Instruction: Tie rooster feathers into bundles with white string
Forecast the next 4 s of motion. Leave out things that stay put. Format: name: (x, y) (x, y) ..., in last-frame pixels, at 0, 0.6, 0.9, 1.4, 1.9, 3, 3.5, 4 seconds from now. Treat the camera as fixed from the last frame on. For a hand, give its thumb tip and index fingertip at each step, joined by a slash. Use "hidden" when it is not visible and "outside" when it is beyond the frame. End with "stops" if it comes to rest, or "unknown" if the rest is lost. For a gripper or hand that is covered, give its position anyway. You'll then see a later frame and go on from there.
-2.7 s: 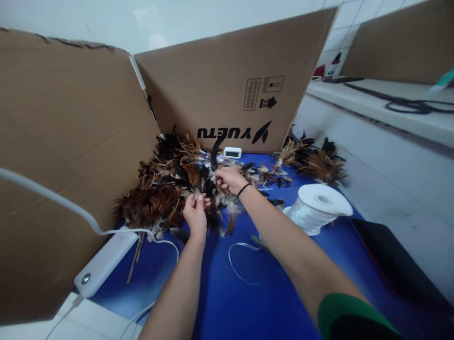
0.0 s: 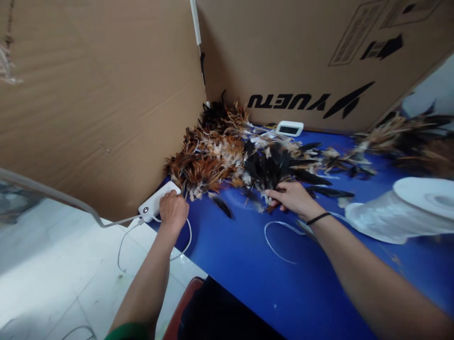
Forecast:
light wooden stick: hidden hidden hidden (180, 200) (177, 203) hidden (218, 242) (200, 225)
dark wooden stick: hidden hidden hidden (174, 198) (172, 203) (179, 198) (177, 199) (164, 195)
left hand: (184, 201)/(182, 204) (182, 203)/(178, 205) (179, 203)/(176, 205) (172, 210)/(172, 201) (169, 210)/(166, 211) (179, 200)/(175, 200) (173, 209)/(173, 198) (154, 209)/(155, 198)
right hand: (264, 192)/(271, 196) (238, 203)/(238, 202) (216, 215)/(218, 215) (178, 220)/(179, 219) (180, 226)/(184, 225) unknown

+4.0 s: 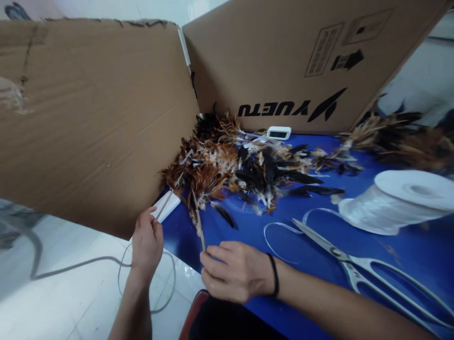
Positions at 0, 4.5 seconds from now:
light wooden stick: (201, 232) (285, 180)
dark wooden stick: (165, 205) (185, 239)
left hand: (155, 219)/(156, 208) (145, 250)/(140, 235)
right hand: (208, 280)/(205, 274) (290, 146)/(284, 153)

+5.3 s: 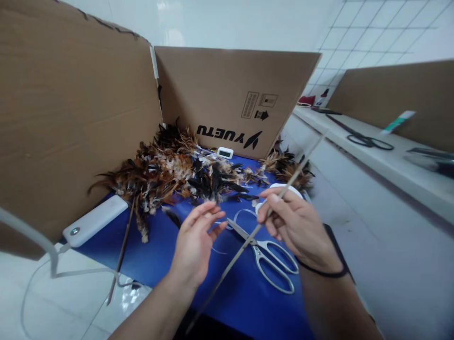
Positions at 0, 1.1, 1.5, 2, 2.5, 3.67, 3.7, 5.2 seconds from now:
bunch of black rooster feathers: (209, 179) (209, 179) (213, 181) (235, 163) (250, 156) (243, 162) (243, 161) (203, 162)
light wooden stick: (257, 230) (188, 209) (185, 234) (185, 236) (196, 236) (205, 241) (204, 241) (186, 230)
left hand: (213, 213)/(213, 204) (203, 177)/(204, 175) (203, 183)/(204, 187) (208, 183)/(208, 183) (223, 192)/(225, 188) (235, 182)/(234, 193) (235, 182)/(234, 193) (202, 177)/(200, 185)
right hand: (268, 194)/(262, 196) (217, 202)/(216, 204) (212, 198)/(214, 201) (226, 178)/(233, 184) (237, 169)/(241, 175) (232, 173)/(240, 178) (232, 173)/(239, 178) (209, 198)/(213, 200)

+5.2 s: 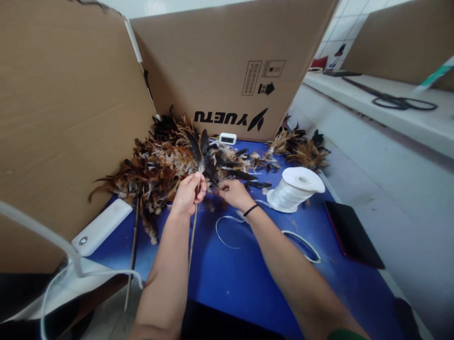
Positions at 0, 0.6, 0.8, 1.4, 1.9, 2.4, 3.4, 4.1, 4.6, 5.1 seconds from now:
bunch of black rooster feathers: (202, 156) (208, 155) (216, 156) (223, 154) (221, 154) (217, 155) (202, 147) (190, 151) stops
light wooden stick: (194, 231) (197, 234) (199, 235) (202, 237) (202, 240) (202, 238) (189, 233) (181, 235) (182, 228) (183, 231)
left hand: (204, 172)/(203, 180) (211, 172)/(211, 182) (215, 173)/(214, 183) (220, 176)/(221, 186) (222, 177)/(221, 187) (221, 176)/(224, 188) (205, 168)/(203, 178) (191, 168)/(191, 178) stops
right hand: (215, 192)/(219, 193) (222, 174)/(228, 178) (218, 175)/(223, 178) (218, 176)/(223, 179) (218, 177)/(224, 179) (217, 176)/(223, 178) (234, 177)/(234, 178) (208, 177)/(201, 176) (196, 167)/(198, 164) (207, 158)/(211, 159)

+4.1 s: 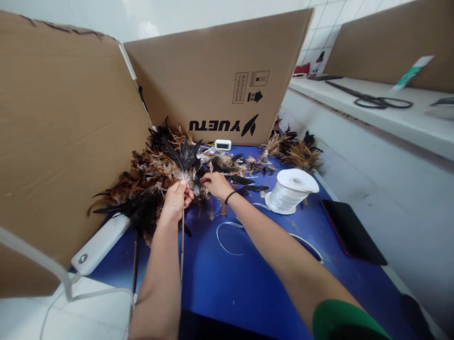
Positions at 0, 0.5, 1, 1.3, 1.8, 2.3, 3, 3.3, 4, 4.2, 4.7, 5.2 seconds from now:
bunch of black rooster feathers: (186, 161) (185, 158) (186, 160) (190, 161) (207, 155) (233, 153) (235, 157) (235, 158) (233, 160) (233, 159) (231, 159) (223, 154)
light wooden stick: (182, 246) (183, 239) (184, 241) (185, 245) (189, 239) hidden hidden hidden hidden hidden hidden (197, 248)
small tuft of black feathers: hidden hidden (209, 159) (223, 159) (230, 152) (245, 142) hidden hidden hidden hidden hidden hidden
left hand: (188, 177)/(188, 187) (189, 177)/(190, 187) (191, 177)/(191, 188) (195, 178)/(195, 188) (205, 175)/(208, 186) (220, 185)/(217, 189) (219, 188)/(218, 190) (219, 188)/(217, 191) (219, 190)/(217, 191) (219, 190)/(217, 190) (219, 191)/(218, 190) (217, 181)/(218, 190)
right hand: (206, 184)/(199, 184) (193, 175)/(196, 172) (203, 166)/(208, 167) (220, 176)/(223, 175) (218, 177)/(224, 179) (226, 172)/(232, 176) (221, 177)/(229, 181) (220, 177)/(228, 182) (218, 179)/(226, 184) (218, 179)/(226, 184) (219, 180)/(227, 183) (219, 177)/(225, 177)

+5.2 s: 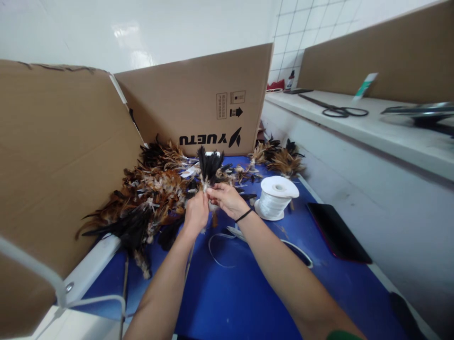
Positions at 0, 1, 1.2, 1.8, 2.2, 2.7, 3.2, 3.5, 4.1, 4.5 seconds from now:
bunch of black rooster feathers: (209, 167) (216, 170) (216, 170) (217, 175) (213, 174) (172, 170) (162, 167) (161, 168) (160, 167) (165, 167)
light wooden stick: (189, 264) (192, 261) (193, 261) (190, 259) (186, 258) (166, 263) (160, 258) (161, 259) (160, 259) (163, 264)
small tuft of black feathers: hidden hidden hidden hidden hidden hidden hidden hidden (184, 208) (206, 169)
left hand: (205, 194)/(208, 202) (213, 192)/(215, 204) (212, 194)/(213, 199) (212, 199)/(214, 209) (207, 197)/(206, 210) (177, 193)/(176, 202) (168, 192)/(169, 200) (166, 192)/(167, 200) (167, 193)/(168, 200) (171, 194)/(173, 200)
right hand: (206, 190)/(213, 189) (210, 190)/(210, 194) (209, 190)/(217, 197) (206, 194)/(214, 199) (203, 195)/(210, 201) (194, 192)/(190, 188) (195, 189)/(198, 185) (195, 194)/(193, 188) (190, 216)/(188, 215) (194, 188)/(201, 189)

